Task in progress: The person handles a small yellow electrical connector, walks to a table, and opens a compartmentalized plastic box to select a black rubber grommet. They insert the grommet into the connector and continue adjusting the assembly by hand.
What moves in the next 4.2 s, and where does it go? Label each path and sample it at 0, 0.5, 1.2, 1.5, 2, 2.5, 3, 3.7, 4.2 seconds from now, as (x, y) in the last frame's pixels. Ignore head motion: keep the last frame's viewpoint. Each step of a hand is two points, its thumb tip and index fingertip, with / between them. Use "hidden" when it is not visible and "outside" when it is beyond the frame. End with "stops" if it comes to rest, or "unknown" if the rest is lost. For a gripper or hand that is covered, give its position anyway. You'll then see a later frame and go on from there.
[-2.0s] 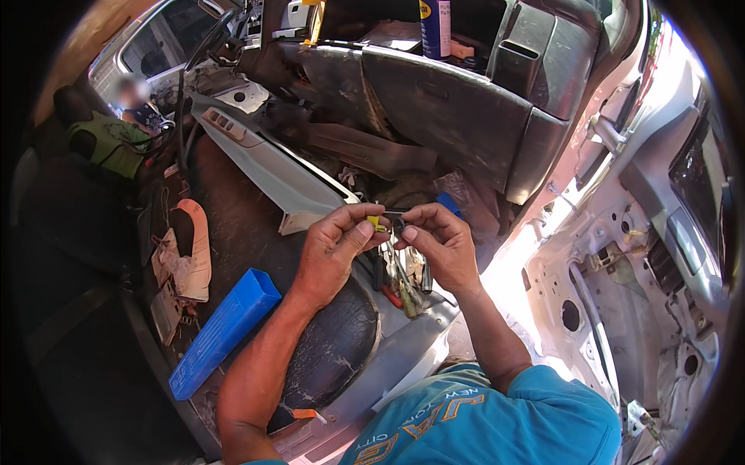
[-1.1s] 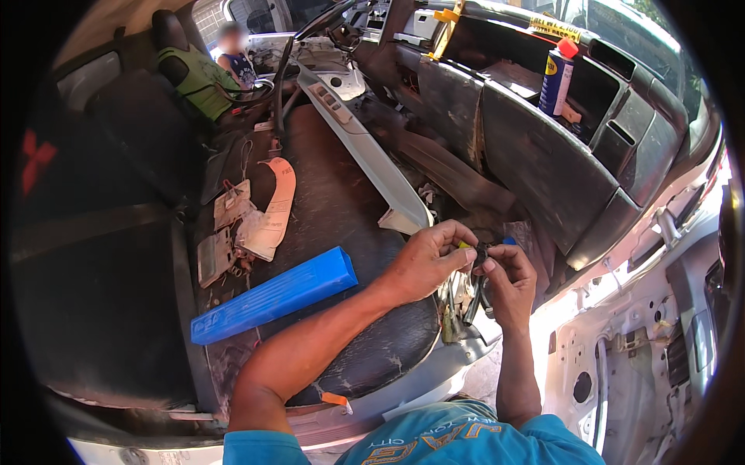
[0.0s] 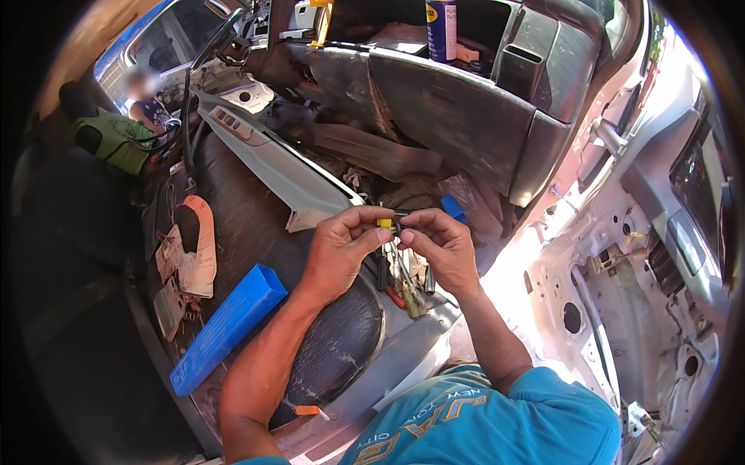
small yellow connector: (384, 223) (381, 224) (383, 227) (379, 232) (382, 229) (378, 227) (379, 229) (388, 235) (390, 247)
small black connector piece: (397, 227) (393, 232) (395, 234) (395, 236) (395, 234) (393, 233) (393, 236) (398, 244) (401, 254)
left hand: (388, 234)/(390, 214) (382, 236)/(384, 213) (385, 239)/(386, 216) (381, 242)/(383, 220) (384, 241)/(384, 217) (377, 237)/(380, 217) (381, 238)/(383, 219) (388, 247)/(392, 226) (389, 263)/(394, 234)
right hand: (406, 233)/(403, 220) (400, 238)/(399, 224) (403, 242)/(400, 229) (402, 247)/(407, 223) (399, 246)/(400, 228) (398, 244)/(400, 227) (399, 245)/(399, 229) (405, 251)/(400, 236) (406, 262)/(408, 242)

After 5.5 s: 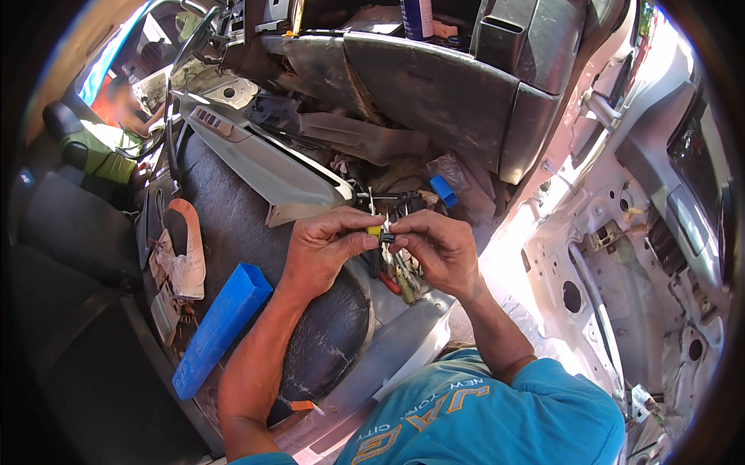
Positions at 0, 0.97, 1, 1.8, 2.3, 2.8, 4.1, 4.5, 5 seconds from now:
small yellow connector: (374, 231) (401, 241) (398, 240) hidden hidden hidden hidden hidden hidden
small black connector piece: (388, 237) (413, 246) (411, 245) (459, 296) (436, 431) outside hidden hidden hidden
left hand: (374, 245)/(378, 221) (394, 250)/(402, 232) (395, 250)/(402, 232) (384, 241)/(387, 234) (356, 209)/(358, 207) (382, 194)/(382, 186) unknown
right hand: (398, 241)/(393, 228) (408, 256)/(406, 241) (408, 256)/(405, 241) (459, 309)/(459, 299) (435, 439)/(436, 427) outside outside outside outside

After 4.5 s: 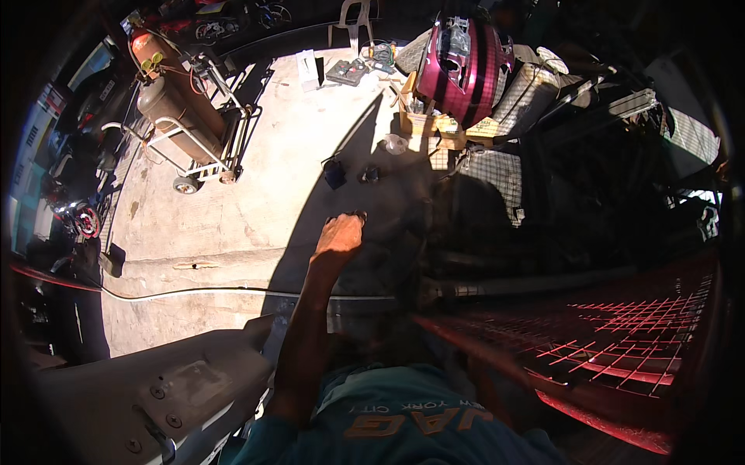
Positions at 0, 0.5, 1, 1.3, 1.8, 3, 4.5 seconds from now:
left hand: (357, 234)/(356, 220) (338, 207)/(339, 203) (254, 207)/(255, 209) (216, 253)/(217, 256) (227, 243)/(230, 247) (304, 51)/(305, 53) (376, 6)/(376, 9)
right hand: (457, 338)/(454, 341) (443, 328)/(440, 331) (424, 294)/(421, 299) (408, 264)/(405, 270) (370, 212)/(370, 219) (367, 104)/(361, 107) (431, 2)/(431, 4)

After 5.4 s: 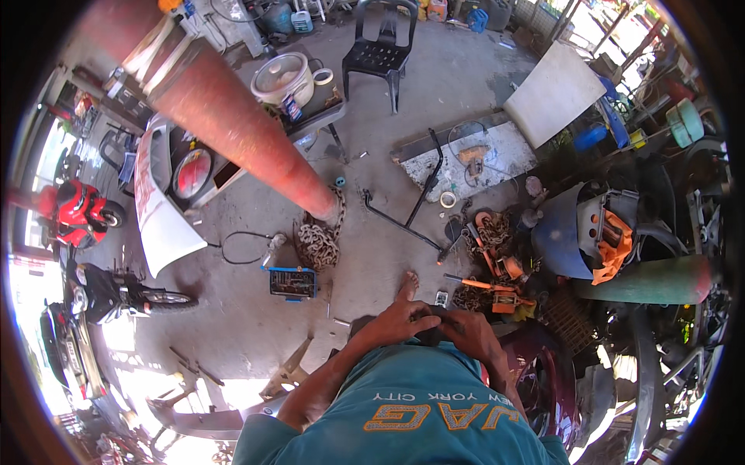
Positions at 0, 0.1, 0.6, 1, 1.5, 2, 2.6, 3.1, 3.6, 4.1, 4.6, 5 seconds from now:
left hand: (433, 323)/(427, 314) (439, 296)/(432, 286) (426, 163)/(419, 171) (373, 89)/(370, 95) (372, 70)/(374, 76) (360, 47)/(369, 53) (341, 34)/(345, 39) (330, 35)/(335, 40) (324, 28)/(328, 32) (339, 27)/(343, 31) (351, 75)/(350, 80) (349, 87)/(347, 91)
right hand: (442, 327)/(440, 316) (441, 299)/(438, 288) (431, 164)/(435, 165) (431, 82)/(432, 86) (403, 52)/(404, 55) (416, 39)/(417, 43) (393, 34)/(395, 37) (358, 25)/(360, 28) (326, 27)/(328, 30) (326, 39)/(328, 39) (314, 90)/(316, 92) (306, 126)/(298, 128)

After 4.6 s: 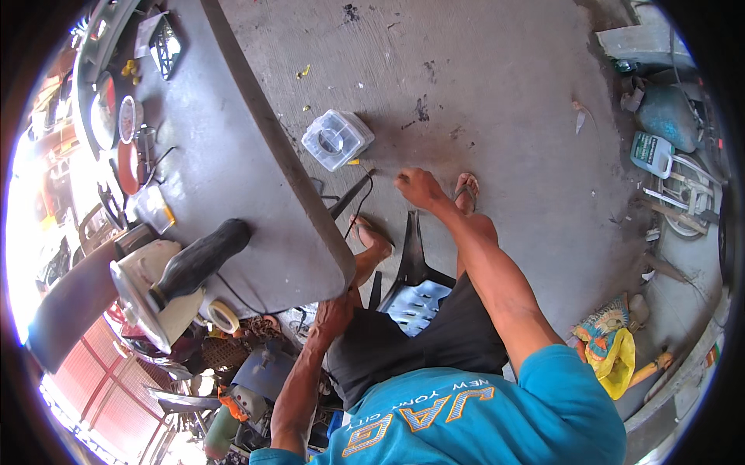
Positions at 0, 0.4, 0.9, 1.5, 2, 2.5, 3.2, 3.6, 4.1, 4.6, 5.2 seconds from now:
clear plastic compartment box: (338, 139) (332, 141) (336, 143) (362, 129) (362, 133) (372, 136) (425, 126) (433, 182) (341, 337) (224, 335) (212, 305)
black bottle: (200, 262) (200, 262) (200, 262) (200, 262) (200, 262) (200, 262) (200, 262) (200, 262) (184, 215) (140, 178) (143, 188)
left hand: (352, 294)/(350, 284) (344, 273)/(343, 265) (339, 266)/(338, 258) (346, 271)/(346, 265) (343, 271)/(343, 265) (342, 265)/(338, 258) (358, 289)/(361, 282) (235, 264)/(223, 246) (229, 205)/(218, 188) (176, 161)/(171, 152) (179, 181)/(172, 170)
right hand: (394, 182)/(398, 179) (339, 152)/(361, 124) (341, 151)/(362, 122) (359, 144)/(380, 125) (378, 143)/(371, 134) (394, 146)/(384, 137) (469, 143)/(449, 109) (503, 198)/(469, 133) (473, 341)/(429, 230) (281, 379)/(267, 250) (178, 375)/(211, 196)

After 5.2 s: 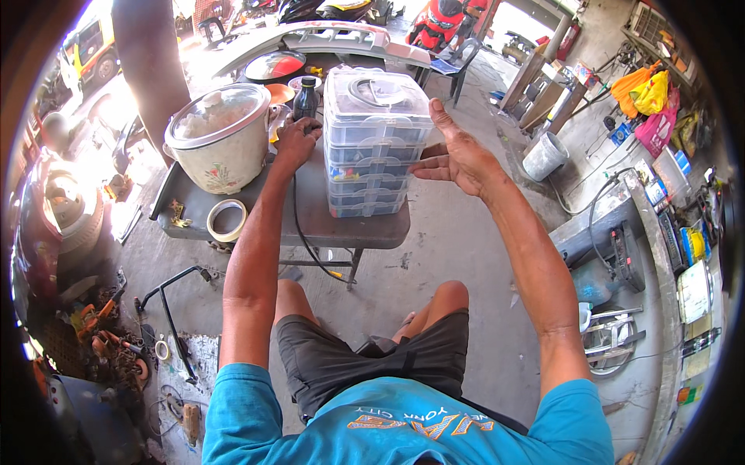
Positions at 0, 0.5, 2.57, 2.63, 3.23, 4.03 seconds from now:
clear plastic compartment box: (372, 142) (375, 144) (344, 135) (346, 136) (358, 136) (363, 138)
left hand: (318, 130)/(316, 124) (308, 136)/(306, 127) (369, 187)/(302, 151) (366, 184)/(305, 148) (343, 172)/(321, 143) (348, 173)/(326, 139)
right hand: (436, 99)/(427, 122) (405, 141)/(421, 89) (388, 129)/(374, 125) (389, 133)/(378, 127) (392, 160)/(404, 141) (395, 160)/(408, 143)

